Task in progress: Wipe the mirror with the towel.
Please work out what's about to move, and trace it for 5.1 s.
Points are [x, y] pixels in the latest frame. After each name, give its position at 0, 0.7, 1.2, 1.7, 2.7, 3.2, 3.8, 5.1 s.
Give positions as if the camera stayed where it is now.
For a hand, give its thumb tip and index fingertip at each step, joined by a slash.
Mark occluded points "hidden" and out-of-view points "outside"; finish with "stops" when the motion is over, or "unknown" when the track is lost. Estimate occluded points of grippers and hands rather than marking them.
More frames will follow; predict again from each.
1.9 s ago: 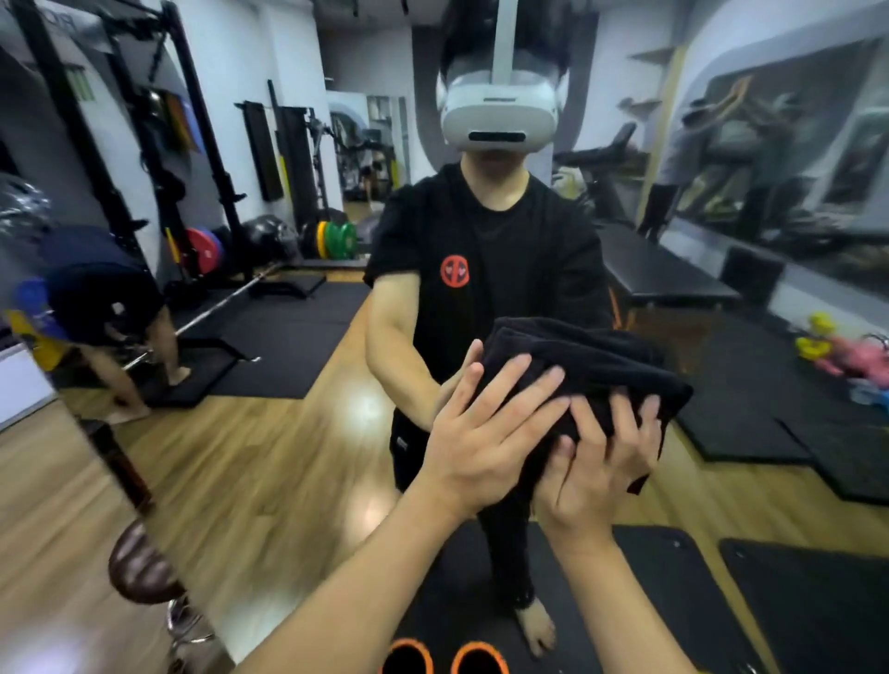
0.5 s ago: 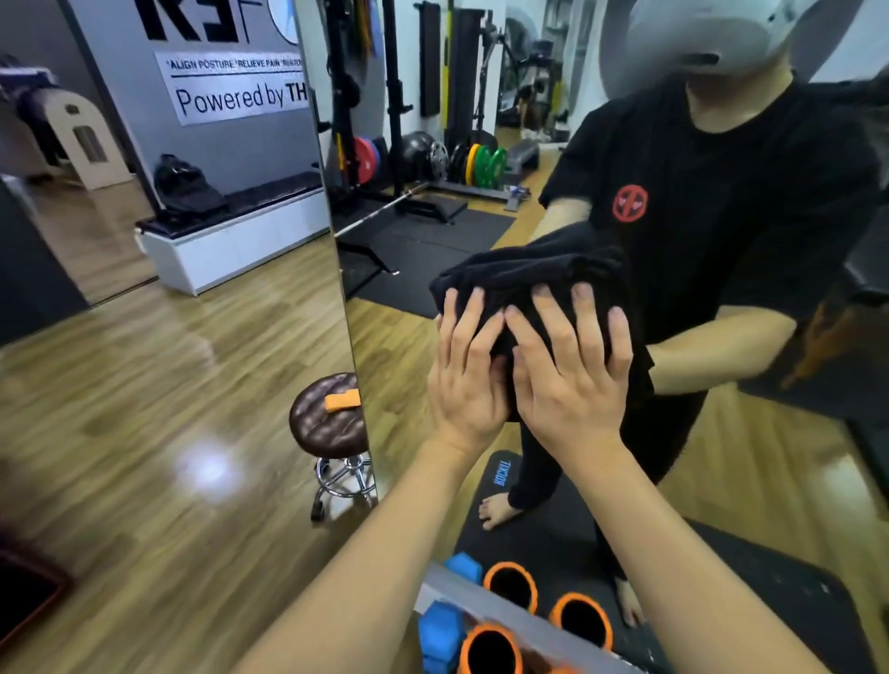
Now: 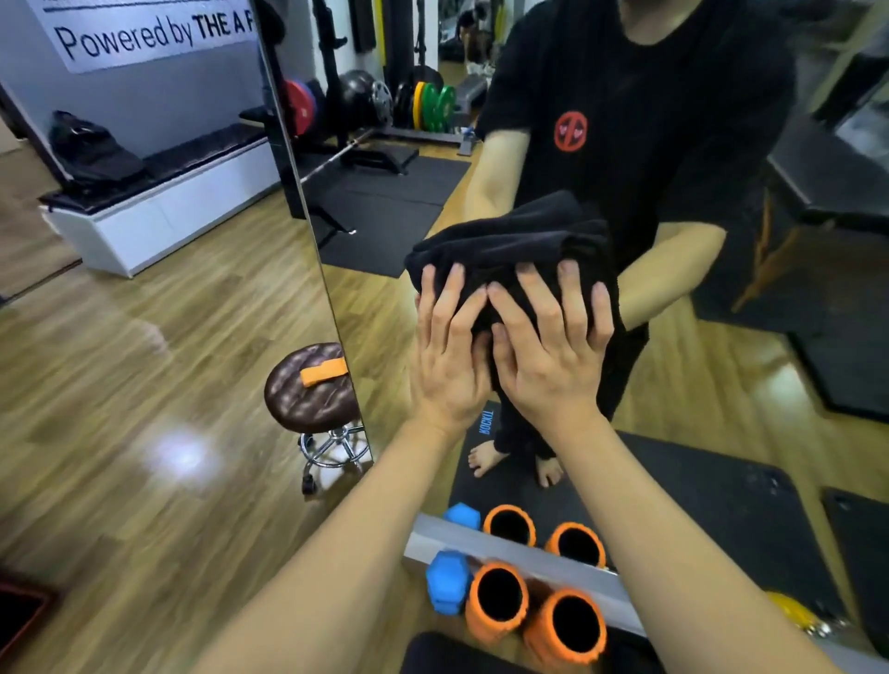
black towel: [514, 285] [467, 324] [426, 433] [440, 492] [531, 446] [593, 427] [578, 526] [668, 522]
left hand: [474, 323]/[473, 283] [435, 350]/[435, 321] [407, 451]/[406, 428] [426, 504]/[427, 488] [513, 451]/[525, 429] [531, 407]/[553, 394] [588, 446]/[609, 431] [575, 423]/[600, 422]
right hand: [507, 315]/[506, 273] [459, 350]/[461, 314] [419, 454]/[416, 434] [437, 510]/[435, 494] [530, 462]/[538, 436] [525, 420]/[570, 387] [543, 565]/[579, 566] [659, 518]/[708, 523]

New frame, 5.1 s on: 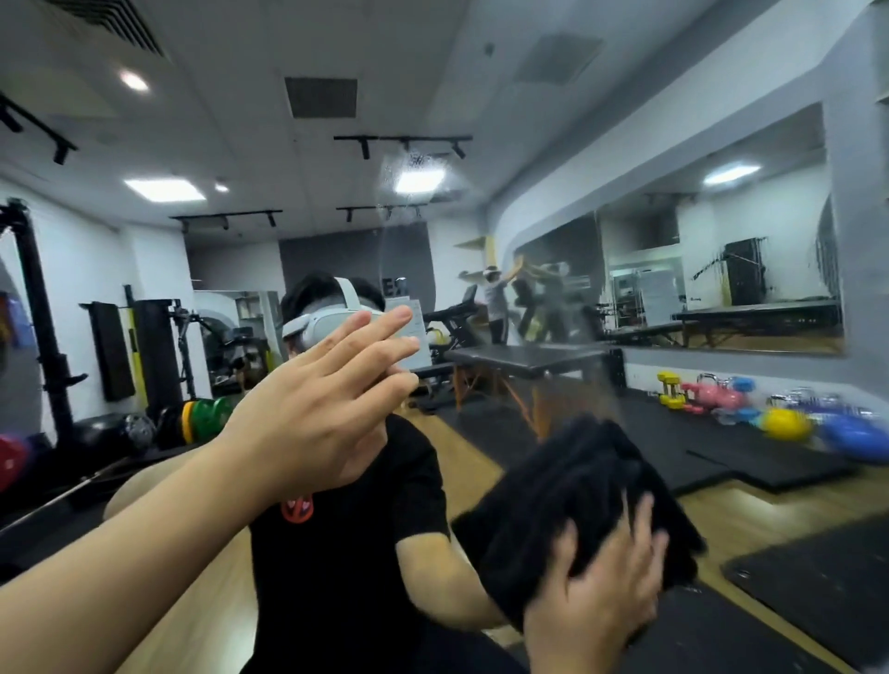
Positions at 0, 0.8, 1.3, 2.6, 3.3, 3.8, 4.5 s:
black towel: [583, 531] outside [615, 610] outside [599, 330] [650, 429] outside
left hand: [372, 405]/[399, 378] [383, 391]/[387, 375] [378, 396]/[387, 375] [503, 522]/[517, 496] [507, 511]/[525, 491] [570, 501]/[558, 491] [589, 502]/[587, 493]
right hand: [568, 526]/[617, 497] outside [616, 581]/[668, 578] outside [577, 299]/[621, 267] [629, 428]/[665, 404] [764, 670]/outside

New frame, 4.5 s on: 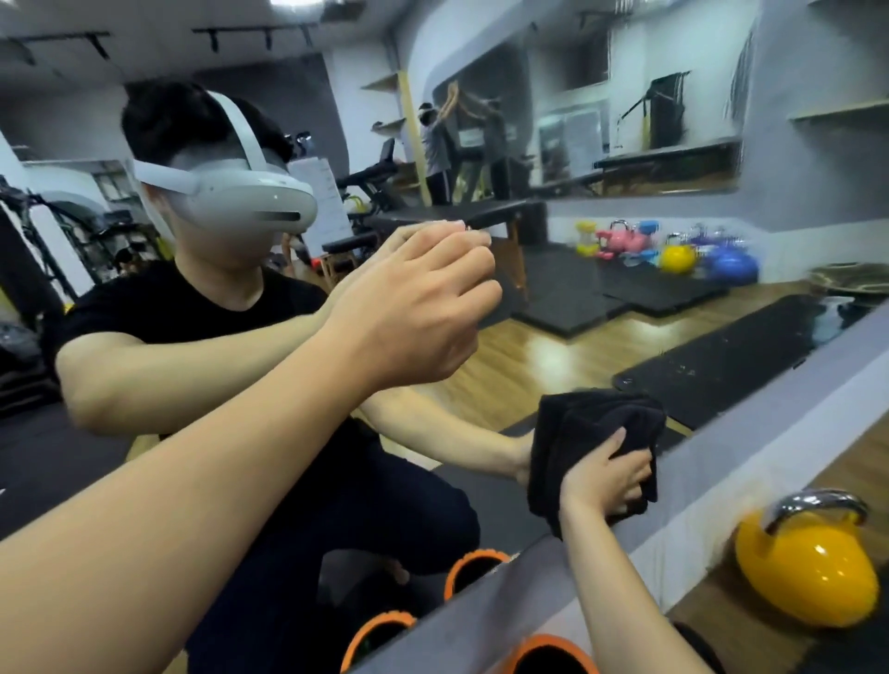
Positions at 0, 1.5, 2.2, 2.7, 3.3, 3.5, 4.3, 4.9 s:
black towel: [600, 456] [616, 464] outside outside outside outside [613, 92] [655, 394]
left hand: [469, 303]/[469, 296] [508, 300]/[502, 263] outside unknown
right hand: [625, 431]/[645, 444] [635, 440]/[658, 454] outside unknown

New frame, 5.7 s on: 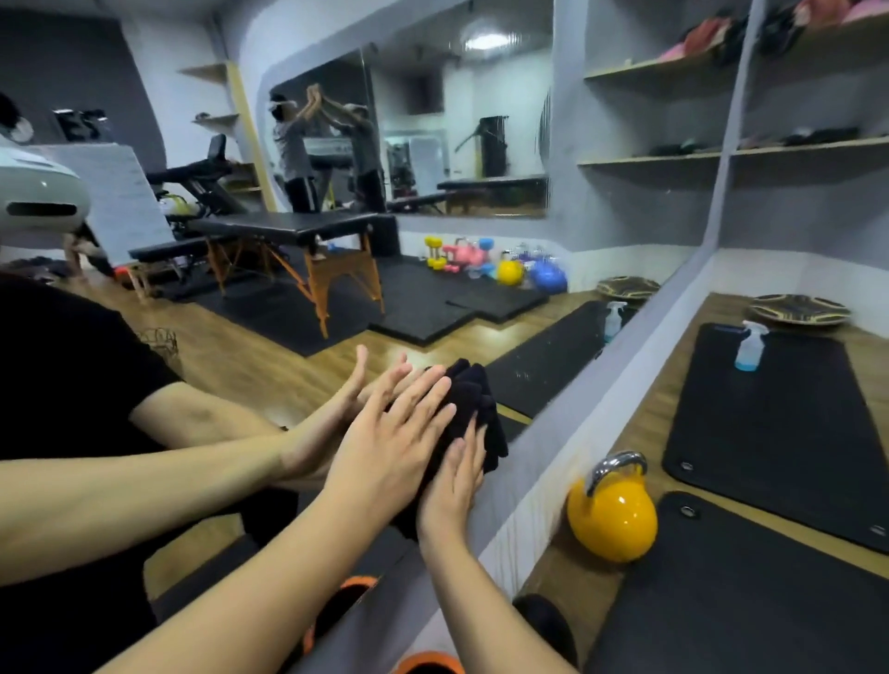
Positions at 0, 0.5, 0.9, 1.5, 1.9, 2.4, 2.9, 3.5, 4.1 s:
black towel: [456, 434] [537, 286] [541, 214] [532, 222] outside [517, 139] outside outside outside
left hand: [446, 441]/[466, 387] [507, 284]/[518, 248] [503, 198]/[501, 136] [441, 135]/[433, 73] [435, 121]/[423, 76] outside outside outside outside
right hand: [457, 436]/[470, 406] [537, 294]/[549, 268] [513, 230]/[558, 189] [485, 231]/[497, 187] outside [470, 164]/[474, 103] outside outside outside

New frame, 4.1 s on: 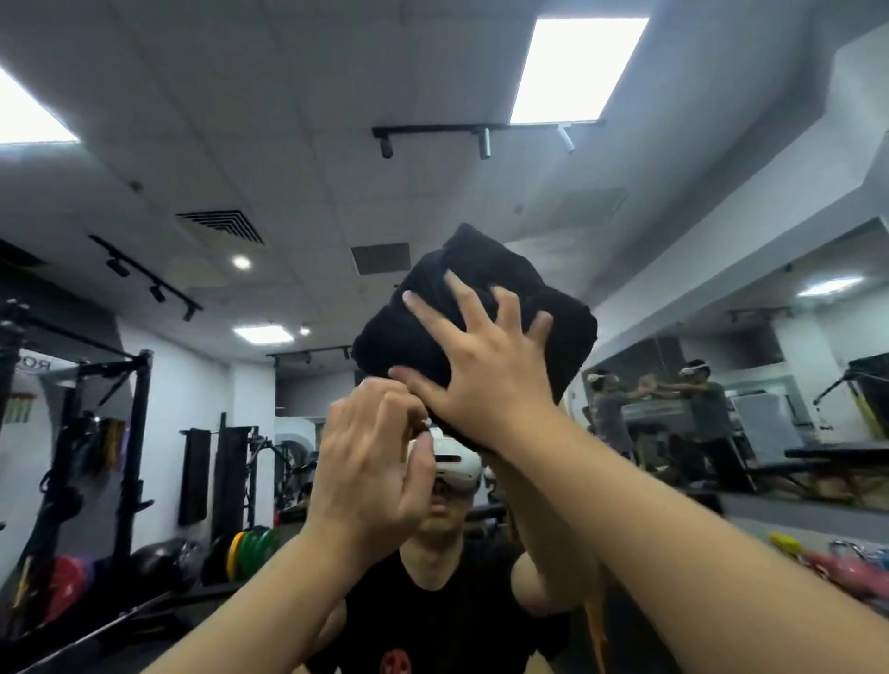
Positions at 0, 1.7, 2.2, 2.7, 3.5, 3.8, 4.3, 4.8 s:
black towel: [475, 331] [446, 391] [422, 407] [412, 439] [441, 414] [454, 420] [470, 309] [531, 372]
left hand: [424, 432]/[417, 421] [338, 354]/[329, 328] [374, 383]/[356, 366] [402, 406]/[373, 353] [414, 358]/[359, 301] [408, 379]/[379, 331] [371, 341]/[374, 305] [431, 375]/[431, 350]
right hand: [393, 366]/[410, 287] [401, 323]/[395, 339] [451, 285]/[427, 330] [433, 325]/[412, 358] [481, 316]/[484, 326] [415, 382]/[423, 348] [393, 278]/[439, 214] [459, 345]/[520, 273]

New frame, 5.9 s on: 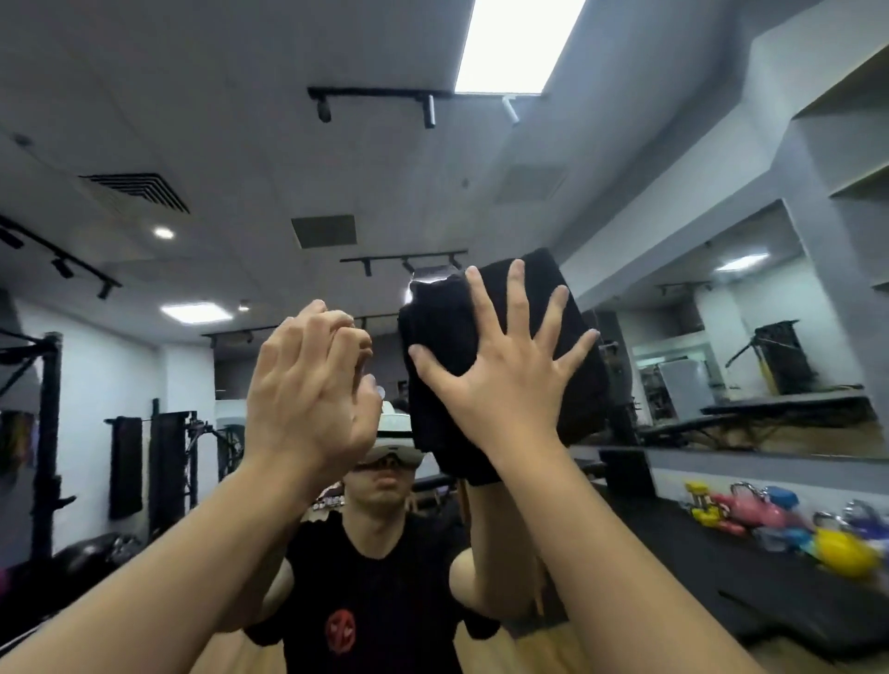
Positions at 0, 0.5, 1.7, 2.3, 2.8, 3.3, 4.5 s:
black towel: [503, 361] [632, 613] outside [674, 615] outside [754, 535] outside
left hand: [366, 380]/[355, 351] [502, 547]/[522, 503] outside/[541, 653] [601, 521]/[585, 500] [657, 608]/[644, 558] [658, 600]/[638, 569] [716, 593]/[696, 549]
right hand: [414, 345]/[473, 266] [542, 563]/[637, 501] outside [607, 575]/[675, 509] outside [703, 473]/[762, 437] outside

